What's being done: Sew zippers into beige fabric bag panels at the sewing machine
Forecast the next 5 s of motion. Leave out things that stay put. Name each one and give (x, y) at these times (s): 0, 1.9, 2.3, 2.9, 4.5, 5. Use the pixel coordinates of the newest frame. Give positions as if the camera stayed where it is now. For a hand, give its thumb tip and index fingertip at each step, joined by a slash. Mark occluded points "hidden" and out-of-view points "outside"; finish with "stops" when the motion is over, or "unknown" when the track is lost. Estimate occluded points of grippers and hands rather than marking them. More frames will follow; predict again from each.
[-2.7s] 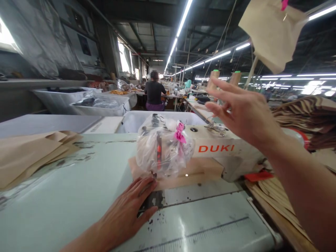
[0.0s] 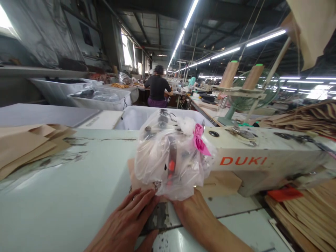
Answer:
beige fabric panel with zipper: (192, 186) outside outside outside (202, 234) (195, 221)
right hand: (169, 199)/(164, 202) outside outside outside unknown

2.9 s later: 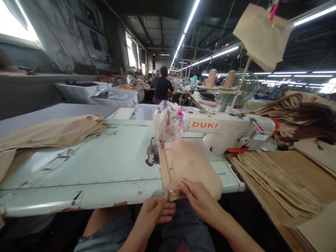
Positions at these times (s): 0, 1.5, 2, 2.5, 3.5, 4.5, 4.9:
beige fabric panel with zipper: (188, 168) (184, 161) (182, 159) (182, 158) (184, 158) (182, 164) (182, 164)
left hand: (169, 193)/(173, 200) (163, 173)/(167, 157) (160, 166)/(165, 152) (161, 169)/(165, 159) unknown

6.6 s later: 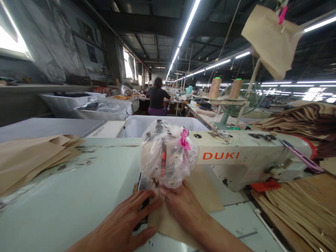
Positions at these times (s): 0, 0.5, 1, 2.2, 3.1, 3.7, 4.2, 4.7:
beige fabric panel with zipper: (185, 197) (185, 191) (183, 191) (194, 233) (194, 216) (195, 215) (186, 251) outside
purple thread snips: (302, 157) (302, 157) (302, 157) (302, 157) (302, 157) (302, 157) (298, 148) (166, 217)
left hand: (148, 229)/(161, 202) (153, 221)/(163, 193) (154, 219)/(162, 189) (154, 218)/(157, 193) (155, 226)/(159, 190) (153, 224)/(160, 193) (140, 223)/(146, 212) (141, 212)/(147, 214)
right hand: (164, 197)/(156, 190) (164, 195)/(156, 190) (168, 193)/(156, 184) (160, 206)/(160, 185) (160, 199)/(158, 181) (165, 201)/(163, 185) (294, 152)/(302, 155) (168, 225)/(171, 225)

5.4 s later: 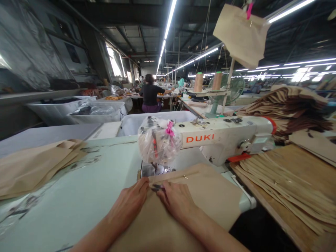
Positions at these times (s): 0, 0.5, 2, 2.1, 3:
beige fabric panel with zipper: (176, 210) (174, 211) hidden (142, 239) outside
purple thread snips: (157, 188) (158, 186) (261, 134) stops
right hand: (160, 192)/(163, 190) (161, 189)/(164, 189) (197, 178)/(202, 173) (176, 201)/(182, 193) (178, 250)/(173, 241)

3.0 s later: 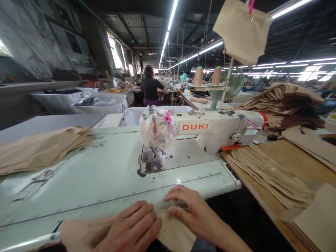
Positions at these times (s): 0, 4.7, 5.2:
beige fabric panel with zipper: (131, 235) (36, 148) (36, 148)
flat beige fabric panel: (318, 220) (190, 174) (189, 170)
right hand: (170, 206)/(166, 201) (161, 160)/(160, 160) (157, 172)/(151, 168)

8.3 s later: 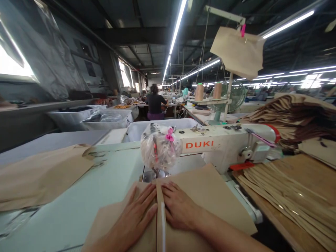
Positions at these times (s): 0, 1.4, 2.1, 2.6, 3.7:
flat beige fabric panel: (205, 203) (205, 211) (203, 213) (203, 212) (204, 203)
beige zipper strip: (166, 217) (161, 222) (160, 219) (160, 218) hidden
beige fabric panel with folded edge: (126, 220) (124, 219) (125, 217) (127, 231) (121, 235)
left hand: (153, 206)/(158, 189) (148, 204)/(150, 190) (154, 212)/(151, 223) (145, 200)/(149, 189) (146, 235)/(152, 205)
right hand: (160, 211)/(153, 195) (162, 202)/(158, 195) (163, 203)/(158, 193) (162, 203)/(158, 194) (162, 197)/(157, 191)

